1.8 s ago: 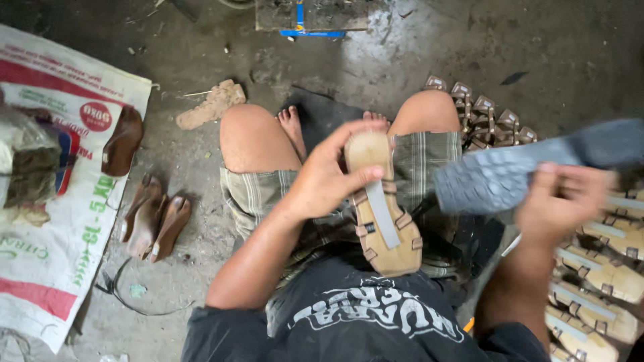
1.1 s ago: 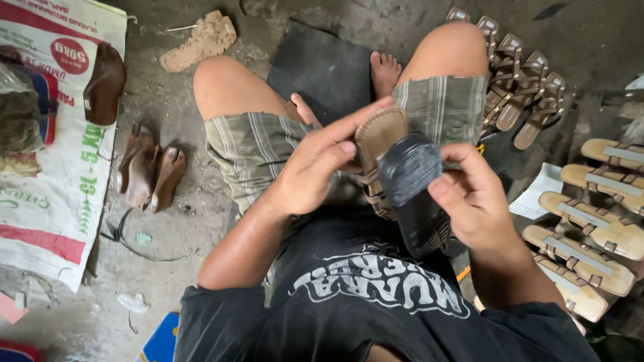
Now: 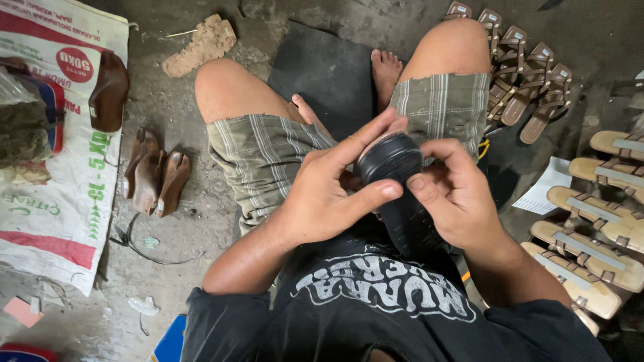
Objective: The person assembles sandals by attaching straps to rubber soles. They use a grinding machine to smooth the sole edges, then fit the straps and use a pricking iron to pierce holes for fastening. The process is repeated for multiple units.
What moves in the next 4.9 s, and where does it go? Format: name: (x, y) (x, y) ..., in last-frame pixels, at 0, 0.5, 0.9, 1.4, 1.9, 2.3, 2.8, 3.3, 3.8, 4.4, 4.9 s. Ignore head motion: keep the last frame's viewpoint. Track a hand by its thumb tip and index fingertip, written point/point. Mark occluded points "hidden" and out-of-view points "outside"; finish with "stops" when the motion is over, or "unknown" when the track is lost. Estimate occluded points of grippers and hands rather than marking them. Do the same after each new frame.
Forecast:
tan strappy sandal upper: (354, 179) (376, 150) (391, 131) (419, 126) (416, 110) (401, 138) (422, 159) (392, 123) (394, 127) (369, 137) (311, 135)
black rubber sole: (401, 191) (391, 195) (376, 162) (439, 152) (439, 143) (424, 156) (416, 184) (388, 157) (387, 160) (374, 119) (334, 119)
left hand: (390, 191)/(385, 114) (386, 180)/(384, 128) (303, 132)/(296, 88) (396, 207)/(379, 151) (411, 172)/(398, 165) (366, 141)/(357, 118) (406, 174)/(413, 156) (361, 133)/(361, 126) (385, 131)/(378, 124) (345, 128)/(331, 102) (400, 143)/(400, 132)
right hand: (416, 182)/(419, 159) (402, 191)/(409, 154) (436, 219)/(430, 186) (463, 141)/(478, 113) (450, 120)/(475, 99) (470, 123)/(467, 119) (441, 169)/(447, 159) (427, 141)/(433, 133) (412, 130)/(408, 120) (409, 139)/(424, 107) (413, 142)/(422, 119)

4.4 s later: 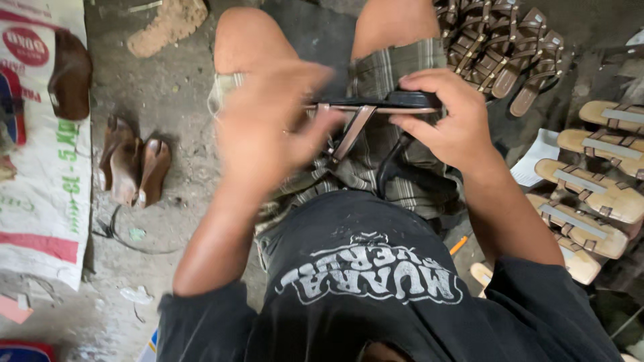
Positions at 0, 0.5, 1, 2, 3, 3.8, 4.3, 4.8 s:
tan strappy sandal upper: (352, 121) (292, 120) (377, 120) (300, 136) (447, 205) (390, 200) (349, 146) (358, 165)
black rubber sole: (357, 102) (315, 102) (385, 108) (324, 109) (459, 123) (422, 135) (362, 121) (370, 128)
left hand: (326, 113)/(310, 85) (385, 126)/(385, 115) (395, 135)/(393, 104) (396, 149)/(406, 86) (426, 162)/(440, 138) (373, 207)/(357, 159) (363, 157)/(338, 118) (345, 170)/(341, 138)
right hand: (395, 120)/(410, 86) (399, 124)/(408, 99) (416, 132)/(417, 105) (404, 144)/(404, 112) (417, 207)/(451, 173) (402, 208)/(395, 161) (374, 138)/(378, 109) (368, 162)/(377, 146)

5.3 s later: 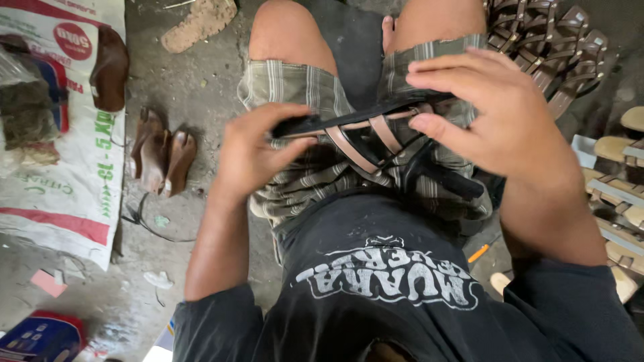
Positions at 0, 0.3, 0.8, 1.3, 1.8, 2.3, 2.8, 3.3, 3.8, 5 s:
tan strappy sandal upper: (372, 133) (378, 136) (377, 133) (383, 127) (372, 94) (360, 114) (338, 118) (358, 137) (326, 142) (317, 156)
black rubber sole: (372, 111) (384, 103) (385, 104) (415, 84) hidden hidden hidden (386, 175) (342, 136) (337, 161)
black-handled pincer tool: (435, 175) (435, 175) (435, 175) (435, 175) (435, 175) (435, 175) (435, 175) (444, 154) (422, 182) (371, 170)
left hand: (317, 137)/(311, 103) (355, 130)/(370, 94) (356, 125)/(371, 97) (354, 121)/(360, 92) (330, 57)/(349, 25) (337, 71)/(347, 68) (354, 102)/(308, 38) (377, 94)/(334, 40) (351, 156)/(312, 59) (325, 197)/(310, 102)
right hand: (417, 124)/(418, 85) (407, 134)/(405, 96) (400, 118)/(400, 101) (424, 94)/(420, 75) (400, 129)/(396, 104) (396, 135)/(387, 136) (363, 177)/(364, 137) (440, 168)/(426, 146) (411, 191)/(408, 181) (363, 200)/(358, 188)

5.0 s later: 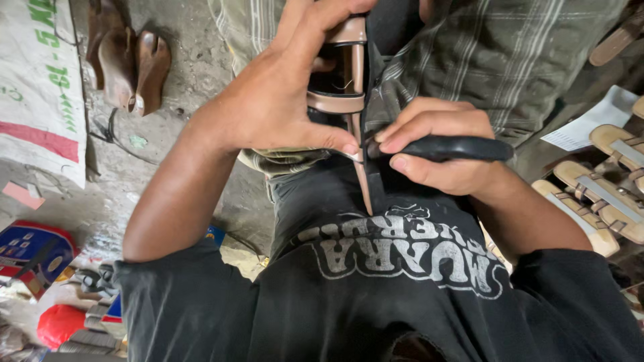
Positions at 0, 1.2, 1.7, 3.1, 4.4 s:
tan strappy sandal upper: (344, 101) (345, 87) (344, 72) (374, 53) (407, 125)
black rubber sole: (370, 111) (371, 83) (371, 67) (413, 47) (444, 115)
black-handled pincer tool: (441, 148) (442, 118) (457, 96) (560, 11) (575, 151)
left hand: (345, 155)/(346, 13) (359, 130)/outside (354, 99)/outside (401, 50)/outside (433, 124)/(442, 81)
right hand: (393, 163)/(388, 147) (387, 132)/(387, 118) (398, 105)/(399, 87) (465, 51)/(462, 23) (489, 149)/(494, 133)

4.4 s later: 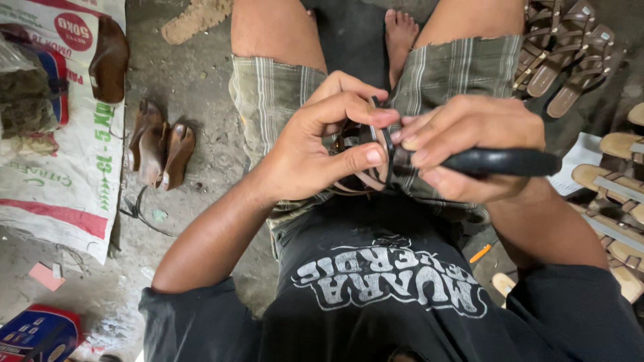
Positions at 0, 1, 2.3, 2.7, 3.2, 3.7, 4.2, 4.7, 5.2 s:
tan strappy sandal upper: (364, 161) (391, 174) (371, 145) (367, 159) (377, 167) (383, 166) (384, 164) (393, 162) (378, 163)
black rubber sole: (389, 151) (403, 181) (377, 130) (380, 154) (388, 163) (398, 162) (399, 159) (416, 153) (401, 147)
black-handled pincer tool: (478, 161) (471, 188) (452, 209) (461, 219) (464, 223) (470, 222) (471, 202) (484, 199) (474, 195)
left hand: (382, 157)/(384, 128) (392, 188)/(420, 151) (370, 147)/(328, 87) (379, 209)/(366, 118) (393, 224)/(381, 124) (401, 223)/(396, 134) (392, 206)/(395, 141) (393, 208)/(394, 118) (385, 189)/(378, 72)
right hand: (427, 172)/(426, 158) (431, 197)/(427, 184) (404, 197)/(422, 169) (418, 228)/(417, 212) (420, 235)/(418, 225) (429, 234)/(425, 224) (430, 214)/(428, 201) (443, 219)/(441, 210) (432, 208)/(430, 195)

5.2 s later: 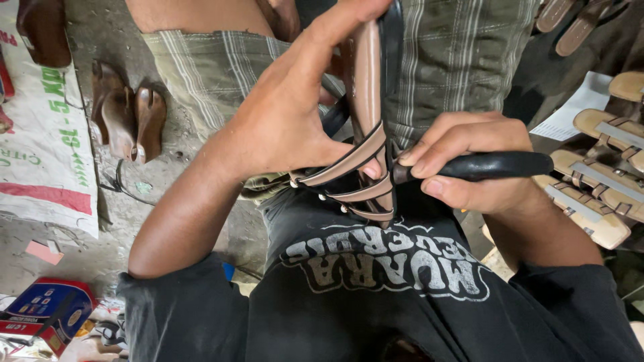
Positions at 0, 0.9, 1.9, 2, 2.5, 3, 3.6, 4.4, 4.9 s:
tan strappy sandal upper: (362, 136) (357, 142) (340, 154) (340, 154) (353, 149) (340, 144) (354, 152) (284, 158) (358, 219)
black rubber sole: (390, 116) (378, 122) (362, 129) (364, 129) (374, 134) (360, 132) (382, 131) (246, 110) (359, 154)
black-handled pincer tool: (475, 166) (468, 161) (442, 179) (443, 181) (462, 196) (462, 155) (481, 138) (442, 151) hidden
left hand: (372, 164)/(357, 14) (357, 156)/(352, 48) (346, 176)/(337, 65) (343, 182)/(338, 63) (352, 190)/(360, 79) (329, 145)/(332, 54) (352, 163)/(374, 66) (295, 168)/(99, 3) (366, 202)/(319, 167)
right hand: (427, 182)/(424, 167) (418, 174)/(414, 159) (385, 185)/(387, 167) (385, 186)/(387, 171) (385, 194)/(387, 181) (400, 168)/(402, 154) (409, 168)/(403, 157) (428, 149)/(421, 108) (395, 183)/(412, 173)

